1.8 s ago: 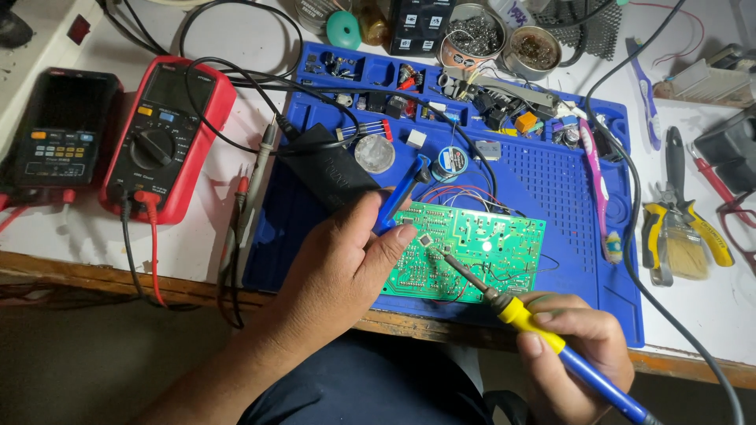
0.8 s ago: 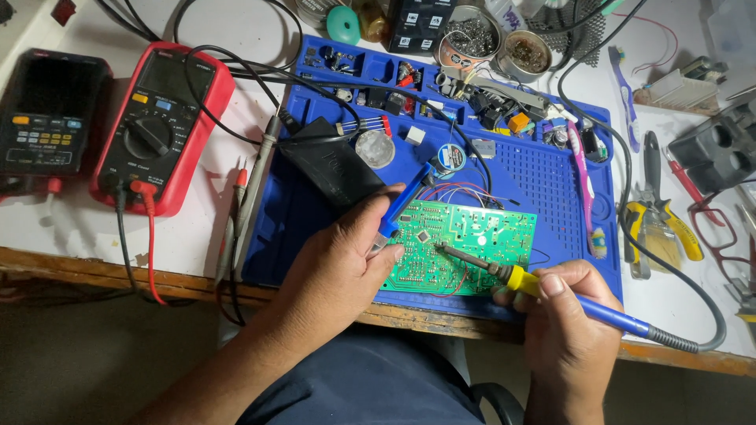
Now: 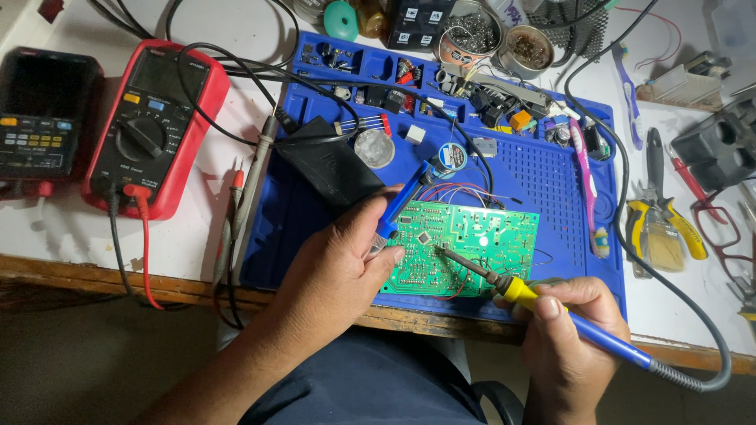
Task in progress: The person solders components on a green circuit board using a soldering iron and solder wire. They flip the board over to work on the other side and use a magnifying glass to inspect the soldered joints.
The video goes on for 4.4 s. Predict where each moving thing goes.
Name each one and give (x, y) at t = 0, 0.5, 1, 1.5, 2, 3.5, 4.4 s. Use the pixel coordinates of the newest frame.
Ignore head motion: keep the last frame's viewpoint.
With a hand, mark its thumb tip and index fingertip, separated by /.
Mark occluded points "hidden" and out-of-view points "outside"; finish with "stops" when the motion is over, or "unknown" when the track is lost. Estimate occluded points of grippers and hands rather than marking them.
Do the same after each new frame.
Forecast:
right hand: (548, 301)/(550, 298) (554, 303)/(549, 299) (565, 321)/(544, 309) (563, 314)/(544, 306) (545, 306)/(545, 308) (570, 286)/(550, 285) (548, 311)/(544, 300)

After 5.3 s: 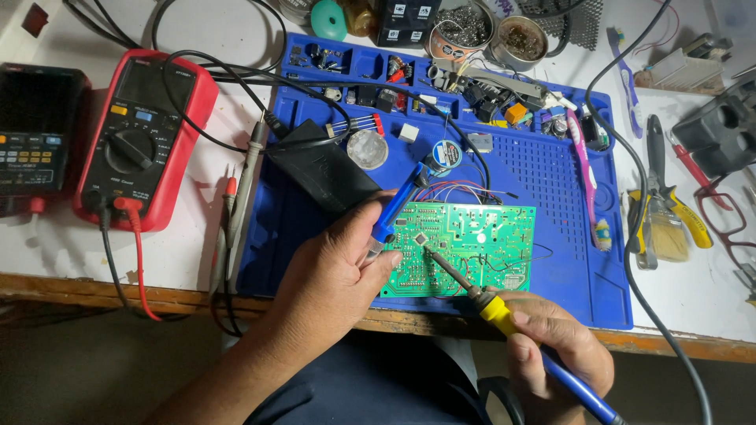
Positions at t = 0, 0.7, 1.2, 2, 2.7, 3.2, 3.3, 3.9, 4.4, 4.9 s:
blue and yellow soldering iron: (508, 323) (518, 320) (510, 321) (539, 304) (538, 297) (538, 299) (542, 300) (531, 311) (533, 321) (529, 325)
right hand: (519, 342)/(517, 322) (531, 335)/(532, 320) (511, 338)/(514, 329) (566, 306)/(557, 295) (562, 295)/(553, 287) (560, 299)/(555, 292) (563, 298)/(558, 292) (546, 317)/(547, 310) (532, 336)/(540, 321) (525, 343)/(534, 329)

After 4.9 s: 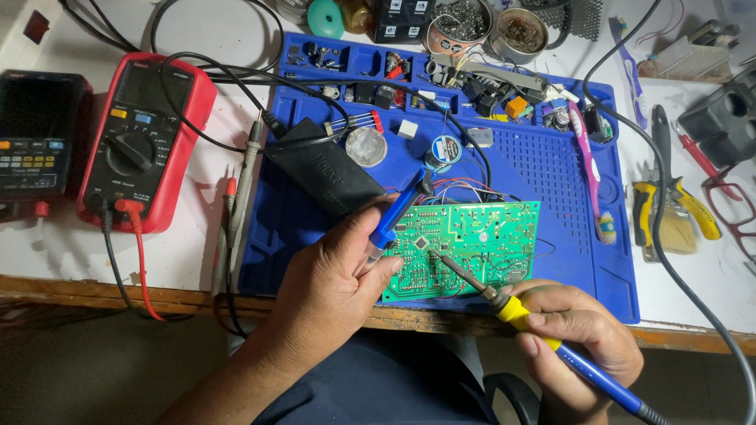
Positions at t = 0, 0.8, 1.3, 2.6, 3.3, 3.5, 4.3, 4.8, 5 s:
blue and yellow soldering iron: (526, 321) (528, 310) (528, 311) (519, 324) (519, 324) (523, 320) (519, 320) (537, 288) (519, 256)
green and white circuit board with wires: (459, 250) (461, 250) (461, 251) (459, 250) (462, 251) (462, 250) (460, 250) (460, 246) (454, 222)
blue and silver desoldering pump: (382, 237) (384, 241) (385, 244) (384, 245) (384, 241) (384, 241) (383, 238) (375, 207) (368, 179)
left hand: (396, 266)/(391, 204) (395, 268)/(395, 205) (397, 268)/(395, 206) (395, 270)/(394, 207) (396, 269)/(396, 206) (395, 268)/(395, 207) (396, 266)/(394, 204) (399, 241)/(398, 198) (397, 200)/(403, 167)
right hand: (522, 339)/(531, 325) (541, 321)/(540, 305) (549, 318)/(542, 301) (523, 336)/(530, 320) (529, 338)/(532, 317) (534, 334)/(536, 314) (529, 332)/(531, 316) (525, 325)/(540, 299) (482, 280)/(522, 266)

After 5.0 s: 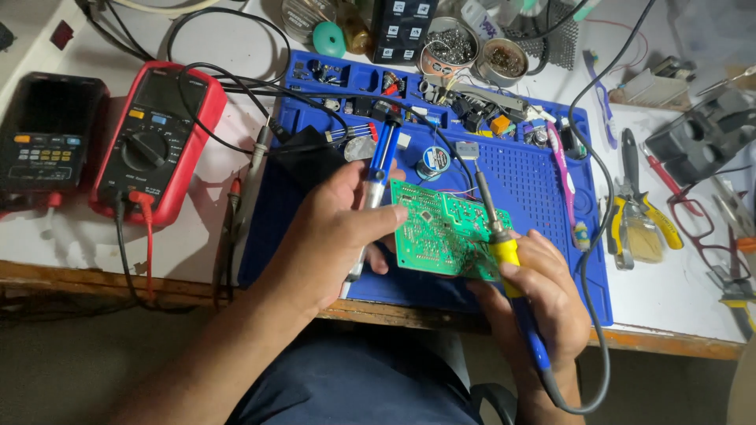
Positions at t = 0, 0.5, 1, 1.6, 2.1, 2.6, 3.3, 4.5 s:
blue and yellow soldering iron: (509, 264) (564, 156) (562, 130) (567, 193) (561, 205) (610, 238) (568, 287) (554, 268)
green and white circuit board with wires: (451, 233) (474, 150) (483, 137) (458, 177) (460, 229) (483, 255) (453, 253) (459, 247)
blue and silver desoldering pump: (373, 191) (401, 240) (329, 271) stops
left hand: (401, 210)/(406, 181) (412, 258)/(393, 232) (472, 184)/(465, 191) (413, 188)/(417, 189) (407, 204)/(409, 225) (425, 275)/(447, 265) (412, 265)/(414, 271) (419, 247)/(424, 262)
right hand: (476, 287)/(512, 273) (533, 166)/(579, 158) (532, 131)/(573, 123) (541, 189)/(587, 191) (538, 213)/(556, 177) (553, 250)/(617, 214) (540, 292)/(548, 288) (529, 277)/(537, 260)

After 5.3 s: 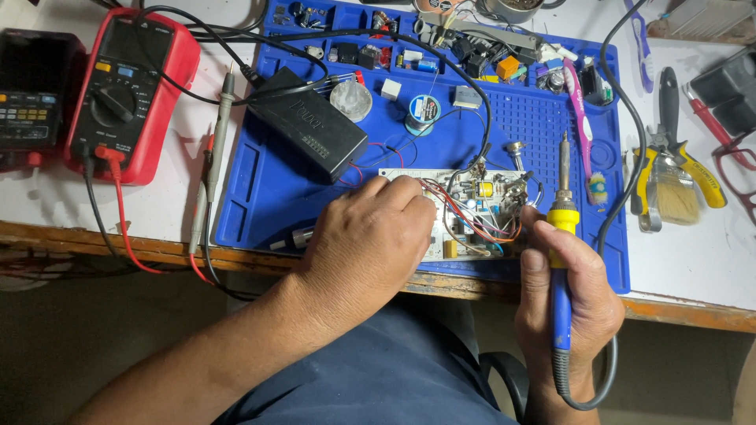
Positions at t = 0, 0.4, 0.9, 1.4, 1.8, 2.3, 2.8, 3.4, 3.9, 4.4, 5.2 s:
blue and yellow soldering iron: (561, 236) (562, 236) (563, 237) (562, 238) (563, 236) (564, 237) (562, 236) (565, 240) (563, 239) (569, 242) (588, 236)
green and white circuit board with wires: (452, 215) (453, 215) (453, 216) (454, 216) (454, 216) (454, 217) (453, 217) (452, 216) (453, 215) (456, 217) (468, 208)
left hand: (415, 221)/(415, 231) (416, 219)/(415, 227) (411, 214)/(410, 225) (416, 216)/(416, 224) (412, 216)/(415, 226) (409, 216)/(409, 232) (410, 213)/(414, 223) (402, 215)/(408, 231) (408, 208)/(412, 224) (417, 192)/(407, 202) (378, 113)/(390, 125)
right hand: (533, 248)/(543, 228) (534, 247)/(542, 228) (536, 247)/(545, 227) (535, 248)/(544, 228) (536, 247)/(544, 227) (537, 246)/(545, 227) (536, 247)/(544, 227) (538, 248)/(545, 229) (537, 249)/(544, 230) (541, 250)/(550, 229) (564, 251)/(575, 230)

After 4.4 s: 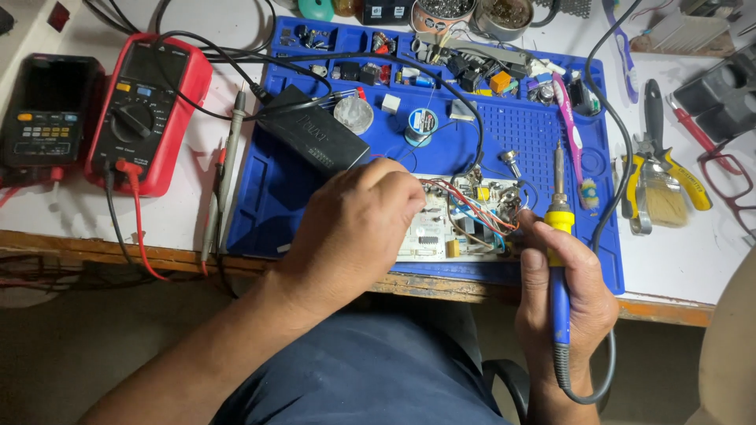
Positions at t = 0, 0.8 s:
blue and yellow soldering iron: (558, 238) (575, 232)
left hand: (413, 195)/(404, 204) (375, 124)/(387, 135)
right hand: (532, 247)/(539, 227) (553, 247)/(564, 227)

